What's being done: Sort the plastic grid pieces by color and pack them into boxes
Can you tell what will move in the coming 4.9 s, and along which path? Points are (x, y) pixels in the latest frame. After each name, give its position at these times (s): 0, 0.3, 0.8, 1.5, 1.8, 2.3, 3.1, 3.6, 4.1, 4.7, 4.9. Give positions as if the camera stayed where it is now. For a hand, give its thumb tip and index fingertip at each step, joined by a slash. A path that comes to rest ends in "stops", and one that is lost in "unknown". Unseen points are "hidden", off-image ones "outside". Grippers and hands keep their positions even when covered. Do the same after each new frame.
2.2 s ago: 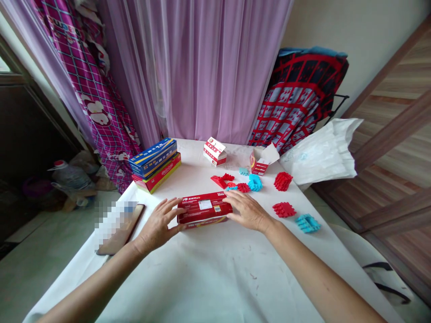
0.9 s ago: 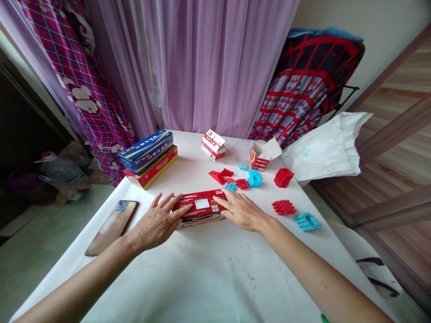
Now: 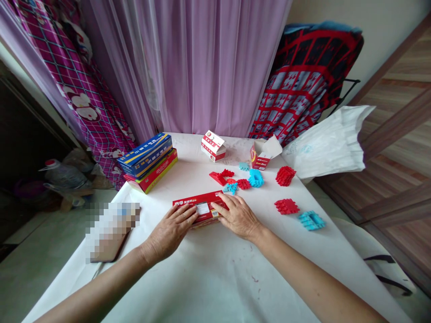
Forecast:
closed red carton with white label: (201, 210) (204, 210) (186, 172) (180, 168) stops
open red carton with white interior: (262, 157) (262, 157) (262, 157) (262, 157) (262, 157) (264, 154) (251, 166) (236, 221) (207, 224) (212, 216) (212, 216)
left hand: (186, 227)/(200, 215) (190, 226)/(194, 198) (184, 178)/(179, 163) (199, 172)/(203, 159) (236, 164)/(239, 157) (264, 151)/(262, 147) (232, 135)/(231, 135) (207, 192)/(212, 192) (192, 187)/(191, 188) (215, 170)/(215, 167) (199, 174)/(198, 169)
right hand: (219, 217)/(211, 204) (225, 211)/(220, 197) (241, 205)/(236, 191) (287, 181)/(280, 173) (345, 179)/(338, 171) (358, 180)/(350, 173) (319, 177)/(309, 171) (297, 204)/(286, 196) (258, 213)/(250, 209) (252, 219)/(244, 216) (248, 219)/(241, 214)

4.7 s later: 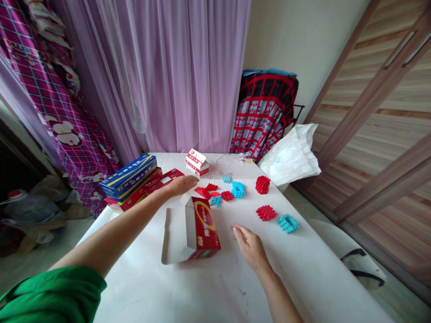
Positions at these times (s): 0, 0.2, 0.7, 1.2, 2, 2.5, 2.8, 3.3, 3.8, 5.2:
open red carton with white interior: (197, 229) (197, 229) (190, 225) (192, 225) (211, 221) (210, 220) (198, 217) (190, 213) (191, 214) (186, 210)
left hand: (198, 185)/(198, 182) (182, 190)/(182, 186) (172, 226)/(172, 218) (173, 228)/(173, 219) (209, 221)/(207, 209) (213, 249)/(207, 218) (201, 243)/(193, 216) (192, 237)/(186, 229) (192, 233)/(187, 225) (188, 234)/(185, 236)
right hand: (234, 227)/(227, 227) (230, 229)/(225, 225) (186, 233)/(190, 224) (188, 229)/(192, 224) (221, 221)/(213, 216) (220, 221)/(212, 217) (208, 219)/(201, 217) (212, 219)/(207, 218) (239, 225)/(233, 226) (203, 221)/(202, 207)

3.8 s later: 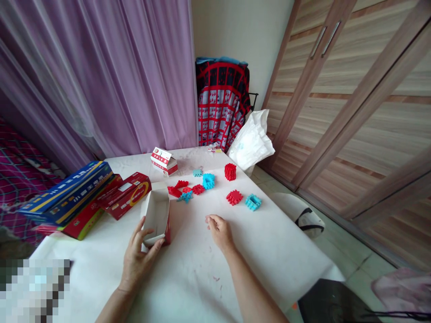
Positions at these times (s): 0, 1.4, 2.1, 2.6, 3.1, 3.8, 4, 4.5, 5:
small red plastic grid cube: (198, 189) (198, 189) (198, 189) (198, 189) (198, 189) (192, 187) (169, 191) (198, 199) (195, 202)
left hand: (159, 238)/(153, 232) (155, 241)/(153, 244) (160, 246)/(161, 231) (162, 241)/(161, 242) (155, 247)/(153, 249) (157, 251)/(156, 249) (157, 251)/(156, 249) (157, 251)/(157, 249) (156, 250)/(162, 236)
right hand: (208, 217)/(204, 219) (169, 223)/(167, 209) (169, 223)/(164, 221) (176, 210)/(173, 211) (203, 192)/(193, 186) (193, 193)/(189, 182) (172, 200)/(166, 187) (201, 203)/(199, 197) (194, 191)/(193, 190)

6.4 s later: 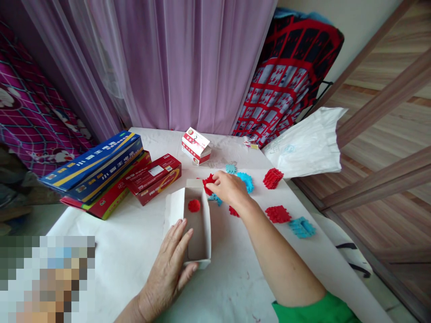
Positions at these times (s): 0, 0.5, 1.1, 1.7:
small red plastic grid cube: (234, 211) (237, 208) (234, 206) (198, 199)
right hand: (207, 187)/(211, 184) (238, 214)/(234, 201) (232, 214)/(228, 197) (198, 211)/(197, 194)

